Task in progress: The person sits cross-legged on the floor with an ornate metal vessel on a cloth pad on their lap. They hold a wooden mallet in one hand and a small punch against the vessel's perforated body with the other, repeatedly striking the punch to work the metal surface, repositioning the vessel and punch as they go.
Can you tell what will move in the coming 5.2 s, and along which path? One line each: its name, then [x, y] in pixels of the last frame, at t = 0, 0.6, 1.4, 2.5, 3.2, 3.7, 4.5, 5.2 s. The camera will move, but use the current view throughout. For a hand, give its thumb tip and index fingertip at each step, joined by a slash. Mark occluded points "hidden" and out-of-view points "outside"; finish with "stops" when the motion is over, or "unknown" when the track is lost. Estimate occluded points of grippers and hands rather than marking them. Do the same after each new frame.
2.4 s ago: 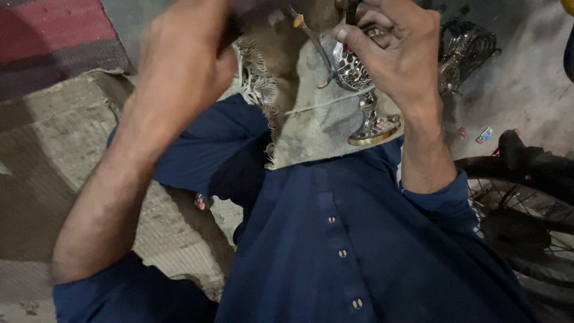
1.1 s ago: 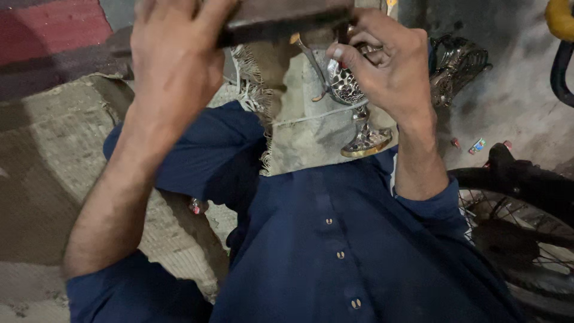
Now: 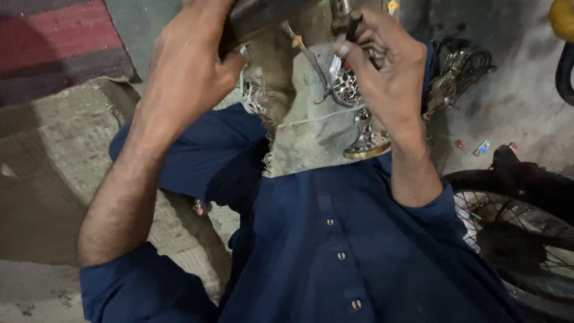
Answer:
dark wooden mallet stick: [247, 20] [230, 17] [180, 76] [235, 46] [254, 48] [251, 44] [246, 36] [233, 29]
small dark punch with red tip: [351, 38] [340, 32] [345, 41] [340, 36] [341, 40] [342, 39] [343, 36] [343, 33]
left hand: [227, 51]/outside [218, 45]/outside [256, 94]/[227, 63] [227, 79]/[226, 18] [232, 71]/[228, 20] [230, 70]/[232, 15] [222, 61]/[231, 8] [241, 62]/outside
right hand: [340, 44]/[349, 24] [334, 44]/[337, 23] [340, 49]/[337, 24] [334, 51]/[340, 26] [337, 48]/[340, 31] [338, 51]/[341, 29] [339, 46]/[339, 31] [342, 41]/[339, 23]

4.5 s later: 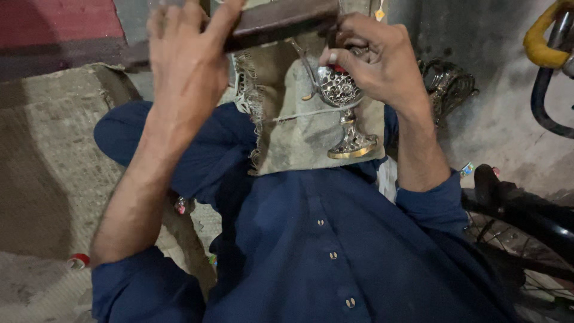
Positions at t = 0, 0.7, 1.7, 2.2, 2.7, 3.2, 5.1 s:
dark wooden mallet stick: [242, 32] [230, 23] [171, 52] [222, 54] [229, 51] [236, 45] [241, 39]
small dark punch with red tip: [334, 41] [334, 38] [368, 51] [342, 55] [339, 57] [339, 55] [340, 51]
left hand: [218, 54]/[229, 3] [236, 55]/outside [239, 91]/[207, 45] [236, 82]/[215, 34] [222, 66]/[221, 45] [209, 55]/[218, 48] [218, 47]/[226, 41]
right hand: [330, 50]/[331, 37] [333, 46]/[331, 29] [360, 54]/[369, 36] [339, 58]/[345, 50] [337, 62]/[342, 55] [335, 63]/[342, 48] [335, 57]/[343, 44]

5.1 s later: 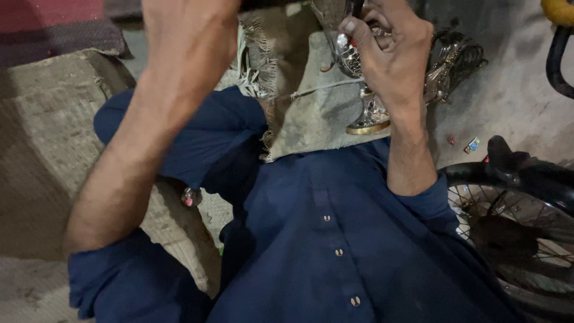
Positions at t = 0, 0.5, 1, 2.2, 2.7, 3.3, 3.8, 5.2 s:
dark wooden mallet stick: [247, 4] [236, 8] [225, 12] [223, 71] [249, 65] [250, 66] [260, 62] [246, 66]
small dark punch with red tip: [355, 13] [355, 13] [368, 22] hidden hidden hidden hidden hidden
right hand: [349, 21]/[358, 4] [349, 18]/[355, 0] [368, 12]/[376, 7] [328, 44]/[324, 24] [327, 41]/[325, 23] [326, 43]/[327, 21] [328, 44]/[328, 22] [325, 46]/[315, 18]

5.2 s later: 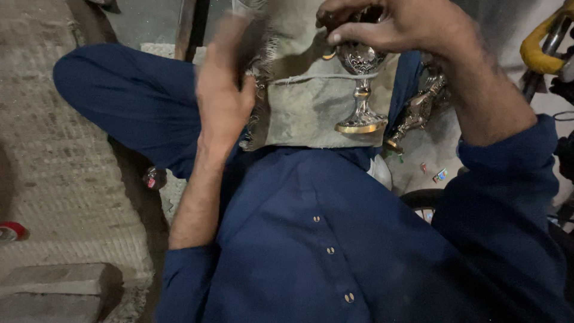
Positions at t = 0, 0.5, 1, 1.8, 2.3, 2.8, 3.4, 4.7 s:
dark wooden mallet stick: [249, 43] [256, 33] [253, 22] [239, 41] [265, 43] [212, 32] outside hidden
small dark punch with red tip: hidden hidden hidden hidden hidden [407, 23] [389, 43] [386, 45]
left hand: [246, 70]/[234, 20] [241, 66]/[220, 10] [247, 67]/[235, 14] [257, 74]/[226, 22] [245, 76]/[236, 23] [231, 71]/[202, 24] [255, 36]/outside unknown
right hand: [333, 42]/[328, 12] [335, 42]/[325, 10] [337, 33]/[335, 12] [337, 37]/[340, 18] [329, 40]/[327, 17] [406, 5]/[414, 1] [384, 37]/[396, 27] [388, 41]/[397, 33]

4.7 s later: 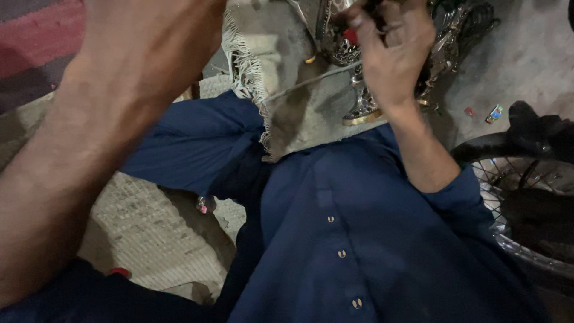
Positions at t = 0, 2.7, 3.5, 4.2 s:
dark wooden mallet stick: hidden [198, 3] [228, 126] [228, 126]
small dark punch with red tip: [357, 20] [377, 24] outside [395, 28]
right hand: [358, 14]/[363, 3] outside outside [387, 37]/[377, 21]

